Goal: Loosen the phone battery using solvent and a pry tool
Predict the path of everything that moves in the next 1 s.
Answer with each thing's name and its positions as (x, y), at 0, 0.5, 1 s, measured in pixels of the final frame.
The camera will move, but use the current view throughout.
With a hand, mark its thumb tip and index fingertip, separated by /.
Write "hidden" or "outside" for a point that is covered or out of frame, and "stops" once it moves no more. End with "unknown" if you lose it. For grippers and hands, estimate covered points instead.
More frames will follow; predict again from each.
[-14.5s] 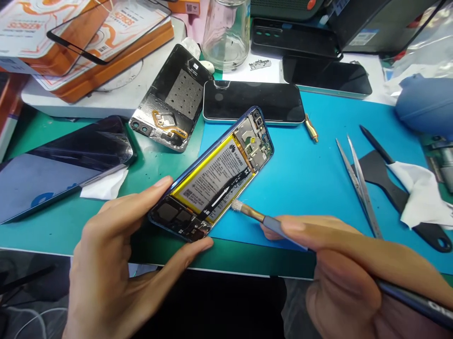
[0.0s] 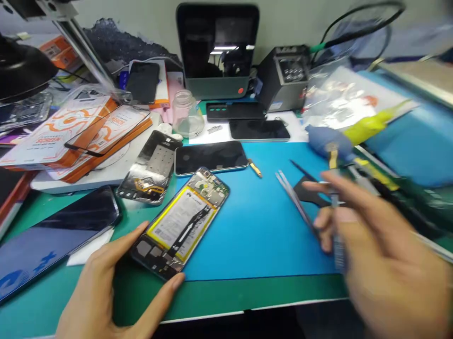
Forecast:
thin gray-handled brush: (336, 217) (352, 206) (338, 233)
right hand: (250, 238)/(244, 218) (333, 209)/(338, 195) (351, 131)/(363, 122)

